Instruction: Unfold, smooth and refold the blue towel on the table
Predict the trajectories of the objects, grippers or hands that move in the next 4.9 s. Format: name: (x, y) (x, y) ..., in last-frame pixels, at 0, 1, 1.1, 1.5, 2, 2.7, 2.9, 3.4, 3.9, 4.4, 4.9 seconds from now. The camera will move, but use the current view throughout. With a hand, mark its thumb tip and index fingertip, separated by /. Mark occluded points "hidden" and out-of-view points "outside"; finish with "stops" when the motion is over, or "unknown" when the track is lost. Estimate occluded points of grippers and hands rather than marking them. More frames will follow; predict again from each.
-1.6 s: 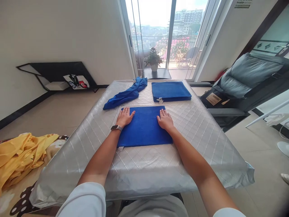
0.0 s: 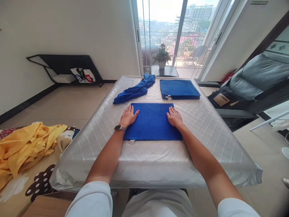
left hand: (138, 110)/(132, 106) (138, 110)/(132, 106) (137, 110)/(131, 106) (159, 119)/(158, 111) (166, 120)/(163, 114) (166, 119)/(162, 113) (167, 119)/(163, 113) (167, 119)/(163, 113) (164, 120)/(160, 114) (134, 122)/(130, 115) (135, 123)/(131, 116)
right hand: (167, 113)/(169, 108) (166, 119)/(170, 113) stops

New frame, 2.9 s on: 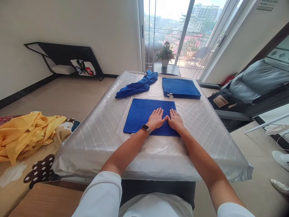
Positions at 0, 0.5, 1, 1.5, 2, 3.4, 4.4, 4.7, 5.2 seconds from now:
left hand: (168, 115)/(164, 110) (168, 115)/(164, 109) (165, 116)/(161, 110) (136, 116)/(131, 110) (137, 118)/(133, 110) (136, 134)/(136, 124) (136, 132)/(135, 133) (170, 128)/(171, 123) (157, 115)/(153, 108)

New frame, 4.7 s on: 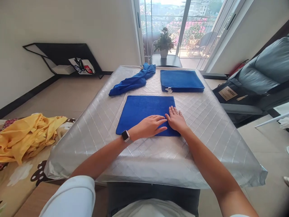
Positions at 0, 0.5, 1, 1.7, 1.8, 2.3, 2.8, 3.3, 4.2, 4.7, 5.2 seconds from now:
left hand: (166, 128)/(168, 121) (153, 113)/(149, 106) (134, 107)/(129, 102) (135, 108)/(129, 102) (135, 108)/(129, 102) (149, 108)/(149, 102) (167, 102)/(165, 97) (141, 98)/(136, 94) (139, 98)/(134, 94) (169, 112)/(168, 104) (141, 107)/(136, 101)
right hand: (167, 115)/(169, 108) (167, 114)/(169, 108) (168, 114)/(169, 108) (167, 101)/(169, 96) (167, 101)/(169, 96) (166, 101)/(168, 96) (167, 101)/(168, 96) (167, 101)/(169, 96) (165, 108)/(169, 103) stops

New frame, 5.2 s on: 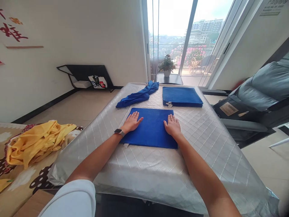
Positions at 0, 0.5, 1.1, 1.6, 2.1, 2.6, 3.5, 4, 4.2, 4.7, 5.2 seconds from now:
left hand: (142, 119)/(139, 113) (137, 118)/(133, 113) (141, 120)/(139, 114) (163, 142)/(164, 132) (135, 145)/(135, 133) (135, 145)/(136, 134) (132, 141)/(129, 130) (131, 141)/(127, 131) (131, 141)/(127, 131) (137, 139)/(134, 128) (166, 131)/(164, 122)
right hand: (165, 121)/(169, 115) (165, 121)/(169, 115) (164, 137)/(169, 129) (165, 140)/(169, 131) (165, 141)/(167, 131) (167, 149)/(169, 139) (167, 150)/(170, 139) (164, 138)/(168, 128) (163, 128)/(168, 121) stops

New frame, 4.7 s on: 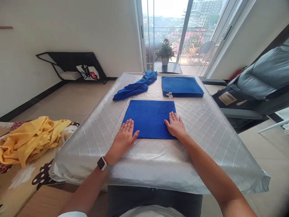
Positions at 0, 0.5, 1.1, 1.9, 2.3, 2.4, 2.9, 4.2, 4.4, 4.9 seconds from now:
left hand: (139, 132)/(135, 121) (169, 122)/(166, 114) (135, 113)/(129, 108) (135, 114)/(130, 109) (146, 115)/(144, 108) (158, 117)/(156, 109) (160, 109)/(158, 104) (136, 105)/(132, 101) (150, 107)/(147, 103) (165, 104)/(162, 100)
right hand: (166, 119)/(170, 113) (167, 120)/(169, 113) (167, 120)/(170, 113) (167, 110)/(170, 105) (167, 110)/(170, 105) (167, 110)/(170, 105) (167, 110)/(170, 105) (167, 105)/(171, 101) stops

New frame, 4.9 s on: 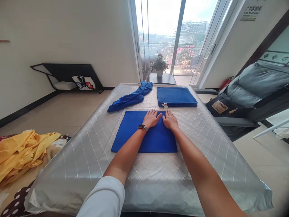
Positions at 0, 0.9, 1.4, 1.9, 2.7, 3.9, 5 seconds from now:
left hand: (160, 115)/(158, 111) (157, 109)/(152, 106) (161, 115)/(160, 111) (133, 112)/(130, 109) (161, 112)/(156, 108) (134, 113)/(129, 110) (169, 123)/(171, 119)
right hand: (164, 116)/(166, 111) (163, 116)/(167, 111) (163, 116)/(166, 111) (163, 116)/(167, 111) (164, 116)/(167, 111) (163, 116)/(165, 109) (162, 125)/(163, 116)

